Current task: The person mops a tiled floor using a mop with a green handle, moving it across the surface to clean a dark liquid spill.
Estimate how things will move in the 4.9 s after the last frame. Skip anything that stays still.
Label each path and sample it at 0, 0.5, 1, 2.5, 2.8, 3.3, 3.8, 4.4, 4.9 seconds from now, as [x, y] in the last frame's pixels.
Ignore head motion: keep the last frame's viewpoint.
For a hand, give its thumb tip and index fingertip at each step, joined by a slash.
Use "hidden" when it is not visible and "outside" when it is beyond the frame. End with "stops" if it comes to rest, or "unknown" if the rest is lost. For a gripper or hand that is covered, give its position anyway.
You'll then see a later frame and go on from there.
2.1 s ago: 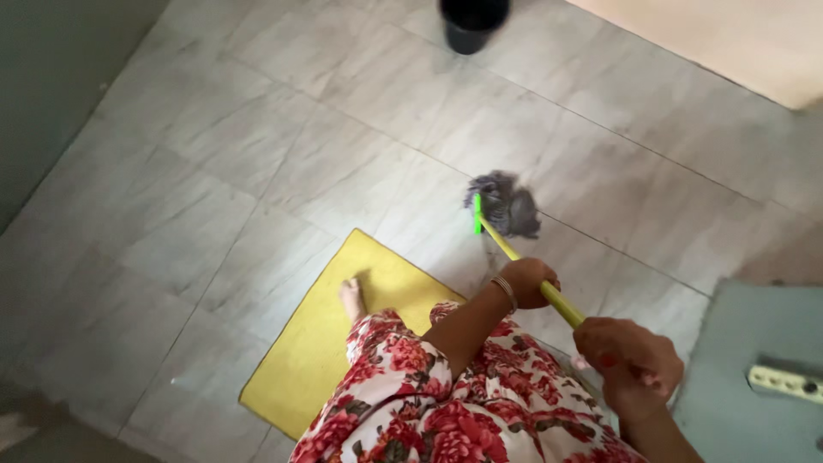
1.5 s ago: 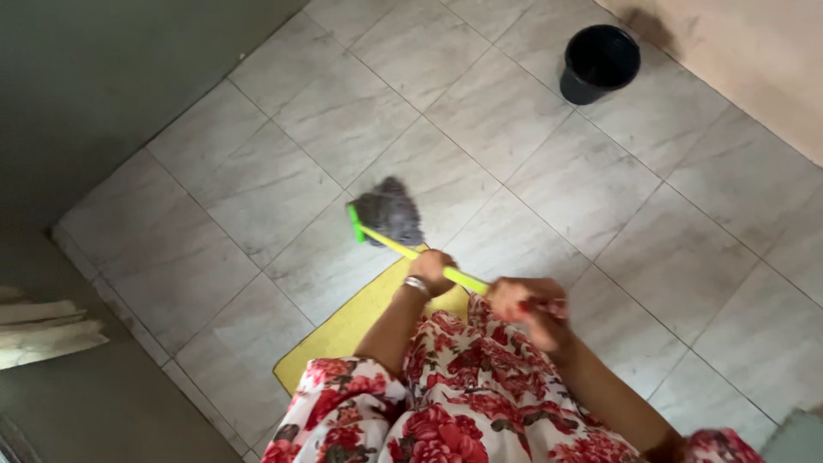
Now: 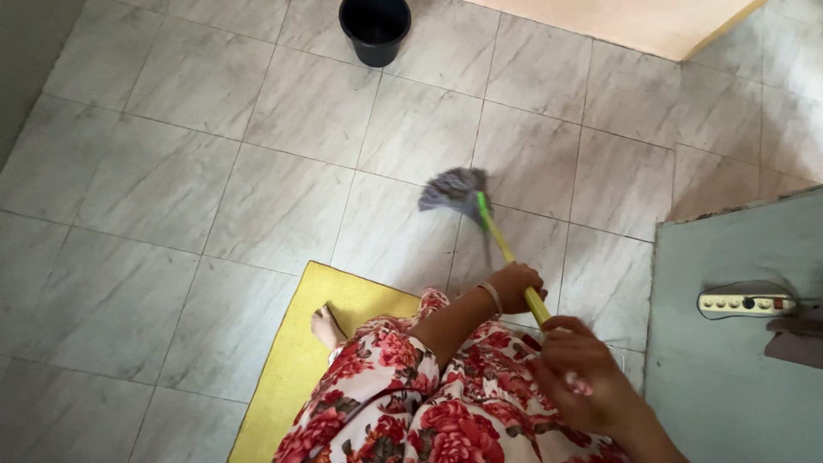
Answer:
string mop with yellow-green handle: [507, 253] [467, 247] [348, 311] [434, 225] [464, 233] [368, 297] outside [326, 444] [365, 272]
left hand: [545, 297]/[530, 298] [494, 277]/[486, 283] [401, 279]/[398, 287] [478, 248]/[471, 250] [498, 253]/[486, 258] [416, 279]/[411, 285] [343, 380]/[342, 384] [373, 360]/[373, 355] [427, 269]/[427, 267]
right hand: [530, 369]/[555, 382] [511, 363]/[534, 357] [468, 389]/[484, 365] [532, 312]/[540, 326] [497, 344]/[512, 346] [436, 421]/[460, 408] outside [425, 405]/[455, 396] [487, 337]/[484, 345]

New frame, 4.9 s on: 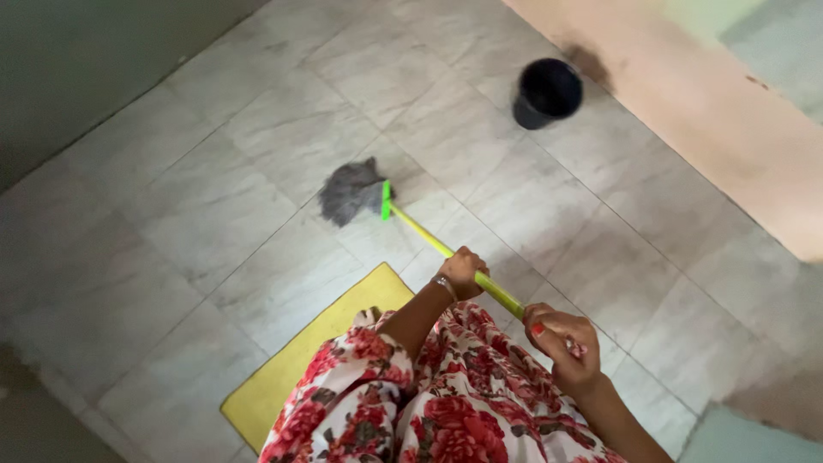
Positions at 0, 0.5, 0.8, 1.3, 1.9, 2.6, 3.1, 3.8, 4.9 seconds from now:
string mop with yellow-green handle: [444, 250] [477, 241] [425, 267] [287, 387] [335, 335] [452, 246] [411, 264] [269, 399] [455, 231]
left hand: [484, 281]/[484, 280] [515, 286]/[511, 285] [492, 281]/[484, 279] [354, 351]/[348, 359] [402, 313]/[391, 321] [476, 283]/[470, 285] [468, 276]/[465, 272] [327, 361]/[326, 364] [497, 257]/[485, 260]
right hand: [540, 330]/[535, 336] [524, 326]/[533, 343] [563, 287]/[559, 304] [381, 369]/[402, 374] [455, 339]/[475, 350] [465, 350]/[469, 359] [525, 298]/[541, 317] [359, 376]/[381, 379] [518, 306]/[528, 331]

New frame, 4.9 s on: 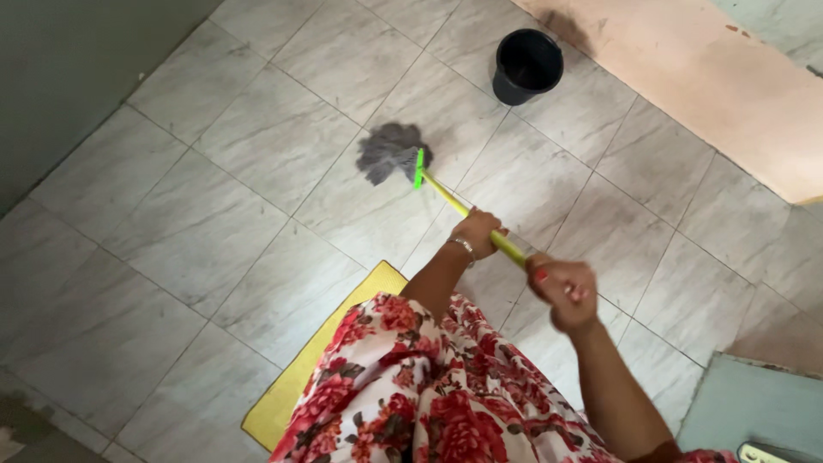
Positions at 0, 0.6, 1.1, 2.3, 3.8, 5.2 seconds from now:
string mop with yellow-green handle: [462, 210] [329, 287] outside [420, 201] [253, 404] [318, 276]
left hand: [506, 233]/[494, 237] [386, 245]/[385, 249] [282, 384]/[272, 396] [475, 196]/[462, 207] [309, 343]/[313, 326] [379, 251]/[376, 247]
right hand: [540, 276]/[553, 300] [413, 212]/[438, 232] [249, 409]/[293, 408] [520, 196]/[534, 217] [318, 355]/[346, 352] [438, 207]/[457, 229]

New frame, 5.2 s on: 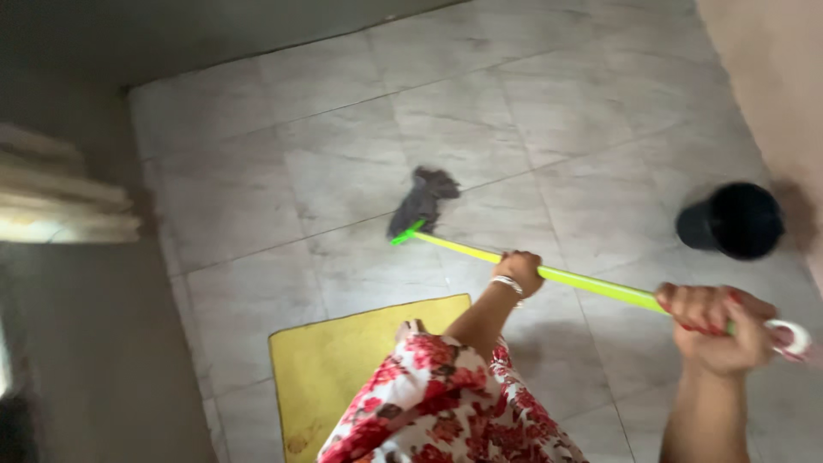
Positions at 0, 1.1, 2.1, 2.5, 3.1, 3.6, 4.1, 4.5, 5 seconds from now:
string mop with yellow-green handle: [499, 260] [488, 251] [544, 274] [371, 250] [399, 266] [572, 270] [566, 282] [432, 285] [258, 294]
left hand: [540, 277]/[537, 271] [506, 270]/[510, 267] [585, 304]/[575, 298] [396, 262]/[401, 255] [428, 267]/[421, 274] [586, 298]/[572, 300] [605, 311]/[589, 309] [482, 290]/[477, 284] [354, 264]/[340, 286]
right hand: [732, 303]/[724, 332] [682, 319]/[679, 349] [821, 344]/[802, 370] [489, 274]/[499, 286] [528, 284]/[535, 306] [717, 382]/[707, 413] [773, 380]/[770, 408] [630, 298]/[634, 316] [538, 350]/[549, 365]

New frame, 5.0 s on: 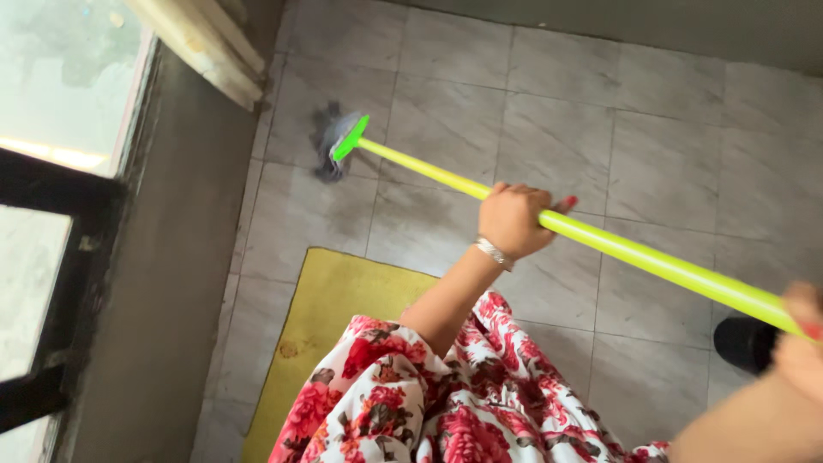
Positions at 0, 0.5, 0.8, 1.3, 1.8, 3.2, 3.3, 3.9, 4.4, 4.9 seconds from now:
string mop with yellow-green handle: [484, 193] [509, 239] [526, 265] [452, 227] [376, 214] [585, 248] [554, 248] [341, 223] [444, 226] [642, 261]
left hand: [572, 206]/[540, 220] [571, 268]/[552, 268] [573, 305]/[572, 302] [494, 254]/[495, 253] [411, 234]/[409, 227] [622, 292]/[627, 285] [598, 285]/[599, 280] [375, 244]/[376, 232] [475, 249]/[481, 247] [656, 309]/[649, 302]
right hand: [810, 321]/[789, 343] [728, 325]/[733, 351] [693, 331]/[697, 353] [608, 269]/[611, 290] [481, 251]/[488, 266] [800, 340]/[769, 367] [780, 326]/[756, 355] [433, 254]/[437, 268] [562, 282]/[570, 295] outside

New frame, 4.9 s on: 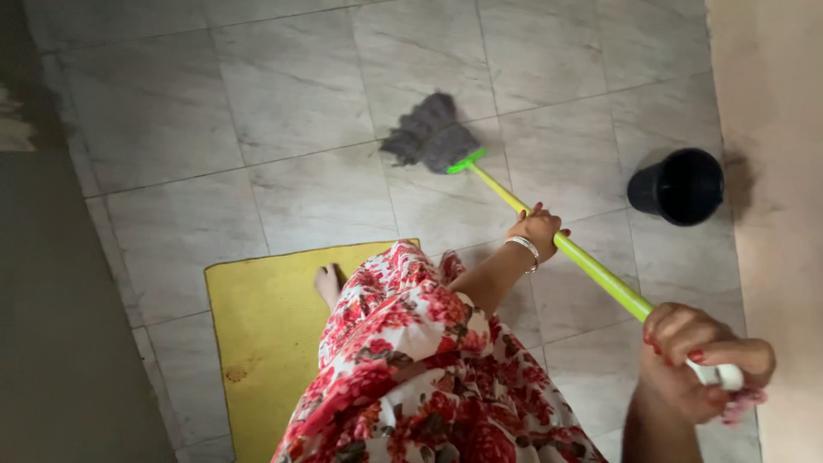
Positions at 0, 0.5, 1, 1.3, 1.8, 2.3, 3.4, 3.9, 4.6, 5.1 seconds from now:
string mop with yellow-green handle: [523, 210] [504, 205] [307, 253] [166, 293] [299, 254] [534, 230] [286, 323] [175, 337] [497, 283] [531, 270]
left hand: [563, 237]/[556, 229] [551, 232]/[549, 225] [374, 238]/[372, 226] [259, 266]/[249, 252] [389, 237]/[386, 240] [580, 261]/[570, 260] [377, 288]/[378, 284] [261, 295]/[262, 294] [552, 297]/[561, 288] [576, 306]/[571, 305]
right hand: [727, 390]/[705, 357] [791, 335]/[722, 329] [538, 276]/[501, 292] [265, 365]/[290, 361] [425, 363]/[449, 372] [681, 367]/[666, 394] [504, 374]/[493, 373] [270, 417]/[295, 411] [714, 415]/[731, 452] [661, 395]/[642, 403]

